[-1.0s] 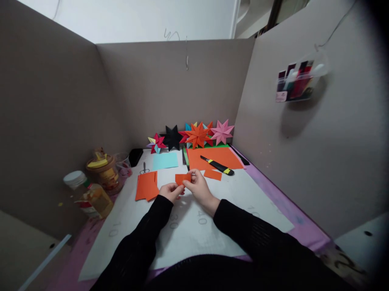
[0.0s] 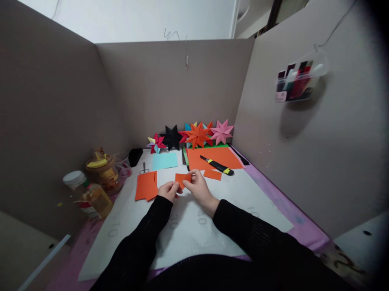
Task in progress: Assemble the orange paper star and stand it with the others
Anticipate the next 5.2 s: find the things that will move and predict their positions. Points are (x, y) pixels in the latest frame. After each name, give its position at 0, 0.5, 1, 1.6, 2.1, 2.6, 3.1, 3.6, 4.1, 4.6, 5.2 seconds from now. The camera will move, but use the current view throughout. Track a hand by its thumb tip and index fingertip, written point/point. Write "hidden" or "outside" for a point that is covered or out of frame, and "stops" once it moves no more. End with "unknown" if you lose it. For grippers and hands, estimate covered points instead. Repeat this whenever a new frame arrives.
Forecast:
small folded orange paper: (183, 179) (183, 179) (184, 178) (180, 179) (180, 179) (179, 188) (184, 178) (176, 184) (181, 175) stops
left hand: (180, 182)/(181, 189) (175, 179)/(176, 184) (185, 189)/(184, 193) (183, 185)/(179, 191) (184, 188)/(181, 192) (180, 185)/(177, 183) (180, 186)/(172, 180) (177, 183)/(171, 174) (176, 181)/(172, 177) (178, 183)/(176, 181) (179, 187)/(179, 184)
right hand: (185, 181)/(189, 175) (185, 182)/(189, 175) (187, 180)/(191, 174) (184, 182)/(188, 175) (181, 183)/(184, 185) (185, 187)/(182, 185) (188, 178)/(187, 177) (185, 186)/(180, 186) (188, 184)/(182, 182) (185, 185)/(180, 184) (184, 186)/(181, 186)

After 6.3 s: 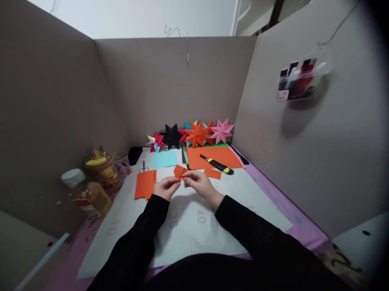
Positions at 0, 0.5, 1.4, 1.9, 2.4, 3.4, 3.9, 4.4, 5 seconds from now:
small folded orange paper: (180, 171) (180, 173) (181, 175) (181, 174) (181, 173) (183, 175) (185, 174) (184, 175) (189, 170)
right hand: (185, 179)/(183, 177) (185, 181)/(182, 180) (185, 183)/(182, 181) (184, 180)/(185, 180) (184, 180)/(184, 180) (183, 179)/(187, 181) (186, 176)/(192, 170) (186, 177)/(191, 172) (190, 172)/(196, 168)

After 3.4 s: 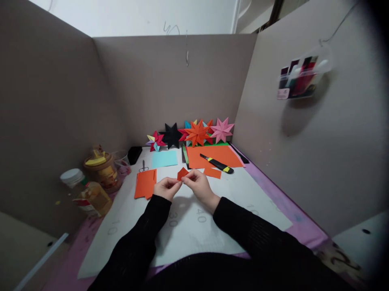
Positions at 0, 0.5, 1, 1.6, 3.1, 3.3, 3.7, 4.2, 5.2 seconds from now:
small folded orange paper: (182, 174) (184, 173) (184, 174) (189, 169) (183, 176) (181, 175) (181, 175) (178, 175) (179, 178)
right hand: (183, 178)/(187, 180) (186, 175)/(192, 169) (185, 176)/(191, 171) (190, 171)/(196, 167) (185, 178)/(190, 173) (185, 176)/(190, 170) (185, 177)/(189, 171) (185, 177)/(186, 172) (185, 177)/(188, 175)

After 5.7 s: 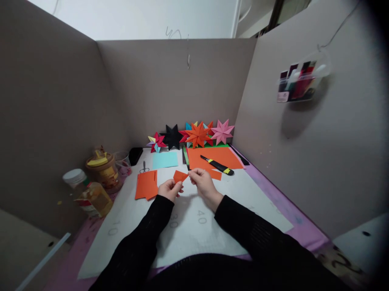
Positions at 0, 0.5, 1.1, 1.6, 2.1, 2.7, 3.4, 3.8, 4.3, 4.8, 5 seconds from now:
left hand: (183, 181)/(181, 187) (185, 183)/(183, 188) (184, 183)/(182, 187) (179, 183)/(178, 176) (183, 190)/(185, 187) (181, 185)/(181, 184) (180, 180)/(178, 182) (179, 179)/(176, 182) (179, 178)/(175, 182) (182, 181)/(176, 182) (183, 183)/(177, 180)
right hand: (191, 172)/(192, 177) (185, 177)/(191, 183) (184, 179)/(187, 184) (185, 182)/(188, 184) (187, 187)/(189, 186) (186, 182)/(185, 181) (184, 183)/(181, 184) (184, 182)/(185, 183) stops

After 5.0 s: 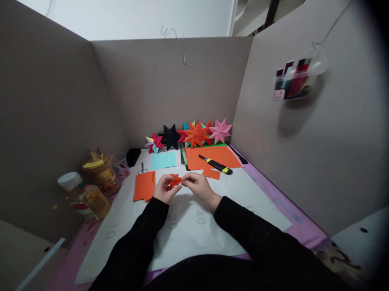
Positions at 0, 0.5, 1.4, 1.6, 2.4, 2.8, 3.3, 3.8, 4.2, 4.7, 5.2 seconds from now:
small folded orange paper: (176, 180) (175, 178) (175, 178) (175, 179) (175, 178) (175, 178) (175, 179) (175, 179) (177, 178) (181, 174) (176, 182)
left hand: (181, 184)/(175, 181) (179, 183)/(179, 180) (177, 181)/(176, 184) (178, 181)/(177, 183) (178, 180)/(175, 184) (178, 180)/(176, 184) (178, 180)/(174, 186) (178, 180)/(167, 183) (179, 182)/(171, 175) (180, 183)/(173, 178) (181, 183)/(175, 189)
right hand: (184, 182)/(183, 183) (183, 181)/(183, 181) (185, 177)/(184, 178) (184, 177)/(184, 182) (185, 176)/(185, 181) (184, 178)/(183, 183) (183, 178)/(183, 183) (181, 179)/(182, 184) (185, 176)/(185, 182) (188, 173)/(190, 179) (182, 181)/(182, 187)

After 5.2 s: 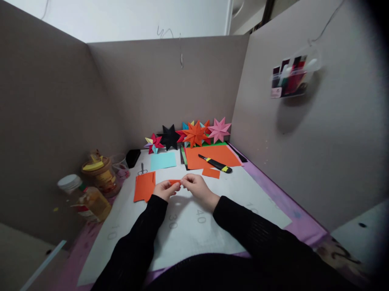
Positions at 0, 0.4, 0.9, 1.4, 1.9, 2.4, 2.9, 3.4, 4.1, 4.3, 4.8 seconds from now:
small folded orange paper: (175, 183) (172, 180) (175, 179) (174, 177) (173, 188) (174, 192) (174, 180) (175, 179) (173, 180) (172, 180) (163, 176)
left hand: (180, 183)/(174, 189) (176, 181)/(172, 187) (172, 179)/(167, 177) (178, 182)/(174, 186) (174, 187)/(174, 186) (175, 188)/(176, 188) (179, 184)/(176, 185) (180, 184)/(176, 187) (180, 183)/(177, 184) (177, 182)/(175, 185) (167, 176)/(165, 183)
right hand: (181, 181)/(182, 187) (184, 176)/(183, 174) (179, 185)/(184, 190) (179, 184)/(181, 187) (182, 185)/(180, 186) (180, 189)/(178, 188) (181, 185)/(180, 185) (181, 183)/(181, 184) (180, 183)/(182, 180) (178, 185)/(181, 191) (177, 190)/(178, 193)

